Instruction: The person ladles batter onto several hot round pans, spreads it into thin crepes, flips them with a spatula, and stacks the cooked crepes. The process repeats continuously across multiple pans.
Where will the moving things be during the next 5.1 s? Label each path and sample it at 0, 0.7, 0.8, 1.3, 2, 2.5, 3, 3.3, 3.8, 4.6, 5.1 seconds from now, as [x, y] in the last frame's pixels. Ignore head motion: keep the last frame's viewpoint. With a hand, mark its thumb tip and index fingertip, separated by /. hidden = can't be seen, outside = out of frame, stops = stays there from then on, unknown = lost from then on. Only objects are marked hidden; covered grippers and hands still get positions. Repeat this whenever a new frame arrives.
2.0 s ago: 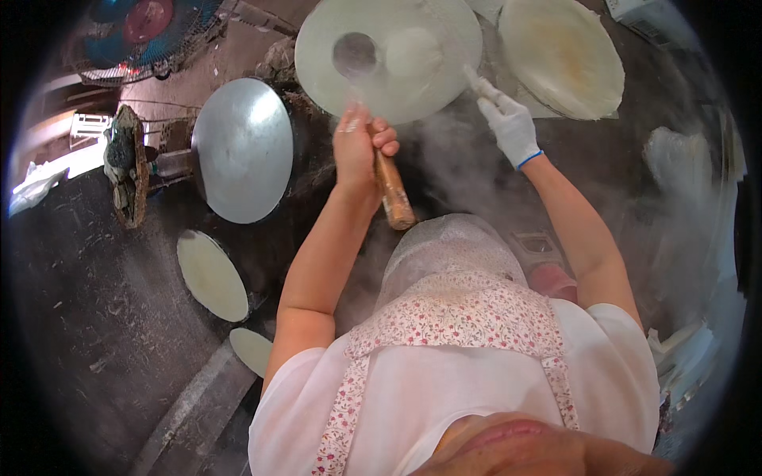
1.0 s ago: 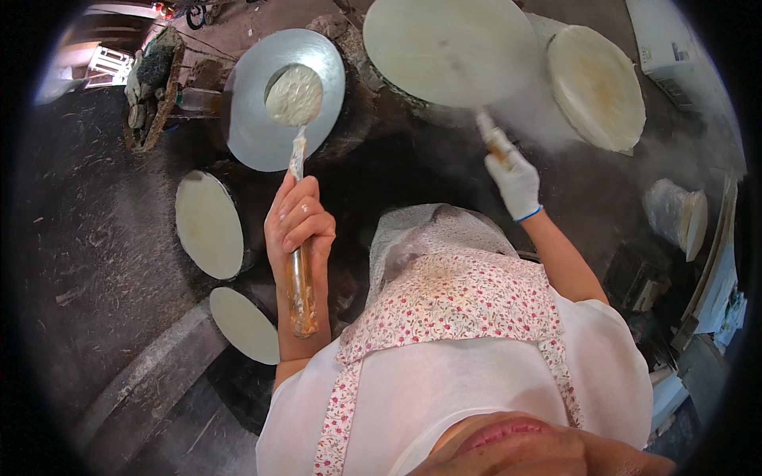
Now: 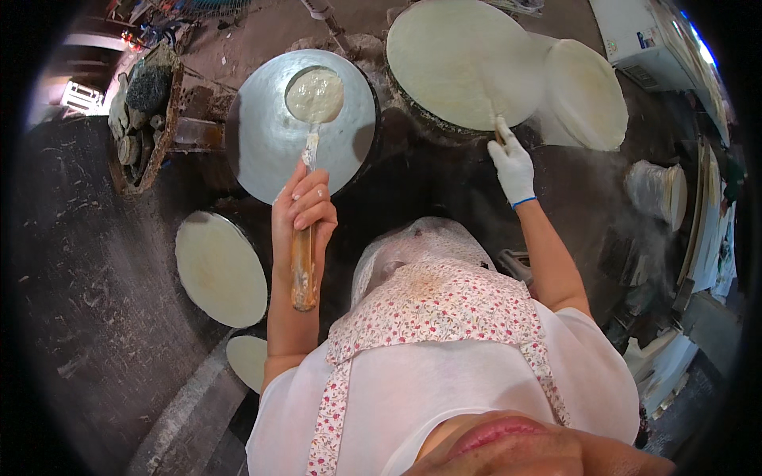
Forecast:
metal ladle with wooden handle: [310, 161] [335, 116] [332, 115] [236, 185] [255, 244] [261, 246] [275, 259] [290, 258] [311, 246] [329, 247] [329, 256]
long narrow metal spatula: [497, 117] [409, 126] [404, 126] [374, 118] [345, 97] [306, 116] [325, 88] [307, 108] [300, 109] [299, 139] [310, 151]
left hand: [297, 165]/[301, 175] [339, 123]/[330, 107] [337, 123]/[330, 104] [247, 191]/[235, 175] [276, 266]/[260, 246] [281, 271]/[263, 251] [299, 276]/[277, 258] [316, 274]/[293, 258] [338, 261]/[314, 247] [353, 258]/[330, 248] [349, 265]/[330, 256]
right hand: [492, 145]/[500, 119] [422, 164]/[425, 139] [418, 168]/[420, 143] [383, 149]/[385, 125] [349, 126]/[351, 105] [322, 138]/[320, 118] [341, 113]/[336, 98] [335, 119]/[327, 109] [325, 118]/[319, 109] [334, 137]/[331, 131] [343, 133]/[332, 130]

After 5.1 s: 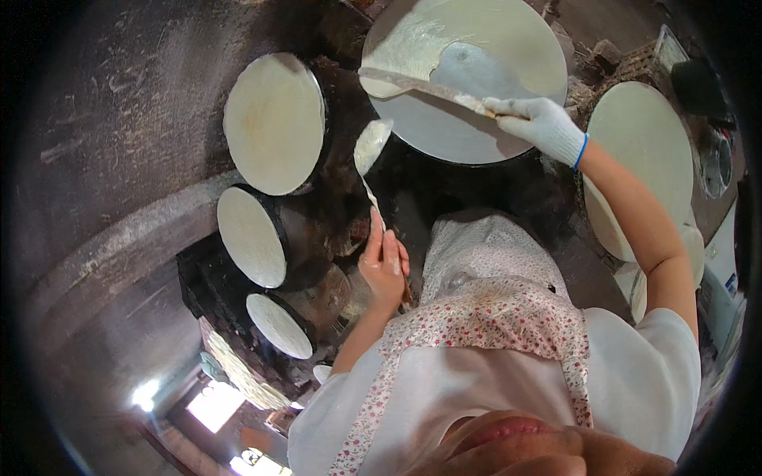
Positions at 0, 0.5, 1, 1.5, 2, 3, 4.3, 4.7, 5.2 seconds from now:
metal ladle with wooden handle: [376, 208] [369, 134] [385, 188] [208, 249] [261, 237] [318, 243] [350, 264] [352, 253] [322, 241]
long narrow metal spatula: [450, 95] [500, 64] [506, 136] [352, 76] [398, 104] [483, 149] [541, 113] [540, 131] [496, 87]
left hand: [389, 234]/[378, 209] [385, 150]/[372, 128] [390, 218]/[385, 190] [229, 273]/[219, 223] [270, 264]/[284, 244] [323, 273]/[340, 257] [363, 294]/[380, 274] [363, 284]/[381, 266] [332, 273]/[350, 257]
right hand: [499, 114]/[488, 98] [524, 87]/[518, 70] [550, 177]/[544, 151] [355, 118]/[355, 83] [391, 142]/[401, 120] [475, 195]/[482, 171] [539, 158]/[536, 136] [528, 171]/[537, 149] [505, 132]/[509, 111]

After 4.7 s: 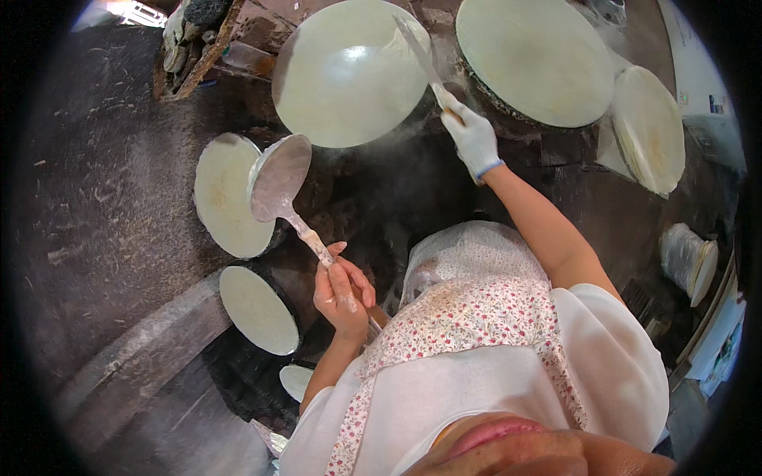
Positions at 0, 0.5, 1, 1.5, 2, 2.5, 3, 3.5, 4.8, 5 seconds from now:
metal ladle with wooden handle: [312, 240] [292, 250] [280, 254] [292, 265] [275, 142] [311, 166] [245, 198] [290, 184] [491, 55] [497, 52]
long narrow metal spatula: [433, 79] [381, 70] [398, 72] [366, 98] [396, 88] [361, 125] [403, 102] [367, 141] [579, 96] [567, 98]
left hand: [333, 265]/[346, 245] [309, 274]/[322, 256] [293, 275]/[309, 263] [305, 286]/[317, 270] [267, 136]/[279, 123] [309, 158]/[314, 161] [238, 202]/[247, 176] [277, 196]/[300, 168] [487, 52]/[494, 57] [496, 48]/[499, 51]
right hand: [445, 116]/[443, 95] [407, 98]/[404, 83] [413, 103]/[418, 86] [398, 124]/[397, 107] [417, 128]/[410, 105] [398, 149]/[395, 137] [416, 139]/[417, 116] [395, 172]/[385, 147] [590, 124]/[585, 98] [582, 128]/[576, 107]

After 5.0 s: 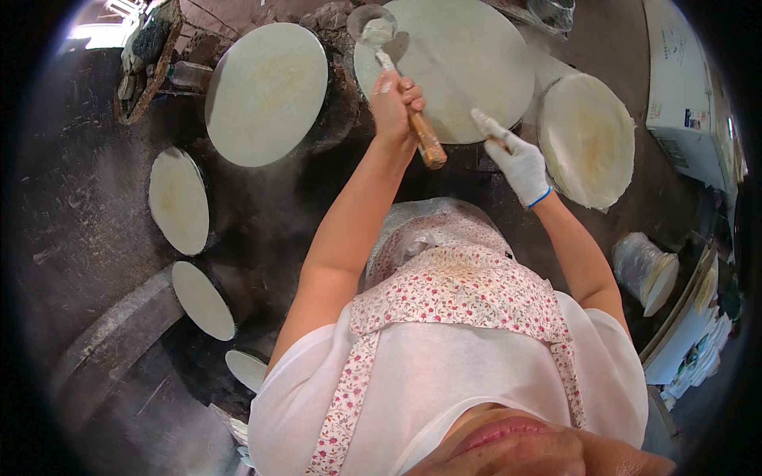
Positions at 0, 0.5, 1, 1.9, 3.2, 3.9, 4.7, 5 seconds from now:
metal ladle with wooden handle: [392, 74] [407, 64] [265, 236] [176, 245] [196, 317] [220, 363] [222, 370] [229, 369]
long narrow metal spatula: [476, 114] [475, 93] [473, 79] [190, 186] [191, 190] [187, 196] [208, 193] [202, 195]
left hand: [391, 70]/[395, 73] [404, 62]/[411, 53] [255, 236]/[266, 220] [174, 244]/[176, 244] [198, 323]/[189, 308] [225, 369]/[214, 356] [225, 377]/[215, 363] [234, 376]/[223, 361]
right hand: [489, 146]/[487, 123] [501, 127]/[500, 105] [471, 110]/[474, 94] [210, 182]/[203, 173] [208, 189]/[207, 180] [207, 206]/[209, 194] [233, 201]/[237, 200] [226, 205]/[233, 203]

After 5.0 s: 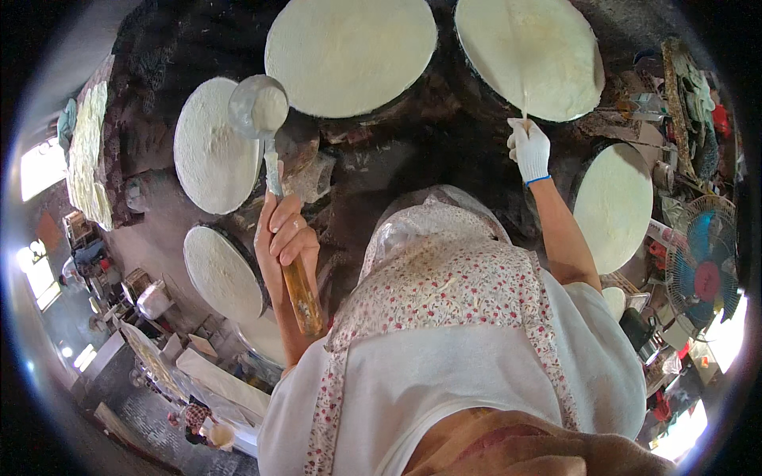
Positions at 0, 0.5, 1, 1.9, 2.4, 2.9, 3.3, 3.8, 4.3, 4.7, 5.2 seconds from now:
metal ladle with wooden handle: [275, 184] [268, 202] [262, 203] [312, 223] [268, 254] [258, 250] [267, 253] [297, 261] [298, 253] [317, 209] [369, 174]
long narrow metal spatula: [523, 83] [376, 103] [366, 140] [473, 111] [465, 119] [389, 163] [437, 39] [380, 43] [480, 30] [569, 38] [531, 35]
thin round pale crepe: [351, 50] [351, 50] [351, 50] [351, 50] [351, 50] [351, 50] [351, 50] [353, 56] [433, 29] [502, 18] [533, 44]
left hand: [265, 201]/[282, 163] [257, 214]/[272, 184] [254, 210]/[269, 190] [301, 234]/[320, 202] [261, 261]/[275, 233] [251, 263]/[264, 235] [263, 271]/[272, 240] [291, 274]/[300, 243] [292, 268]/[299, 239] [303, 228]/[322, 206] [352, 197]/[376, 164]
right hand: [509, 123]/[505, 125] [385, 108]/[388, 125] [401, 172]/[399, 142] [488, 162]/[493, 134] [473, 170]/[481, 143] [413, 213]/[421, 183] [433, 67]/[437, 33] [413, 74]/[402, 59] outside [563, 38]/[568, 31] [532, 87]/[543, 79]

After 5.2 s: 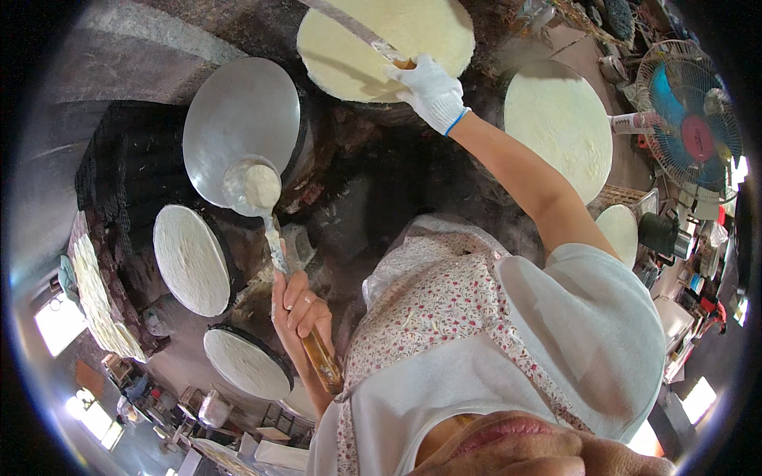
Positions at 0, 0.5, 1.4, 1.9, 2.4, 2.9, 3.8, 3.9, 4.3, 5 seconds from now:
metal ladle with wooden handle: [279, 256] [278, 252] [303, 291] [327, 307] [354, 321] [274, 299] [352, 277] [344, 284] [293, 420] [334, 393]
long narrow metal spatula: [371, 39] [473, 3] [680, 282] [609, 337] [518, 279] [354, 201] [350, 255] [350, 262] [280, 386] [271, 336]
thin round pale crepe: [386, 43] [386, 43] [580, 274] [561, 382] [561, 382] [561, 382] hidden hidden hidden hidden
left hand: [274, 280]/[281, 245] [272, 275]/[282, 239] [293, 310]/[307, 278] [312, 320]/[334, 296] [340, 337]/[361, 311] [271, 309]/[278, 317] [348, 278]/[353, 283] [340, 287]/[347, 292] [279, 435]/[287, 435] [328, 397]/[336, 400]
right hand: [401, 85]/[410, 69] [469, 13]/[472, 16] [658, 273]/[659, 259] [600, 349]/[604, 350] [511, 308]/[521, 306] [384, 243]/[377, 207] [381, 244]/[365, 239] [384, 249]/[366, 245] [333, 349]/[296, 359] [335, 303]/[295, 309]

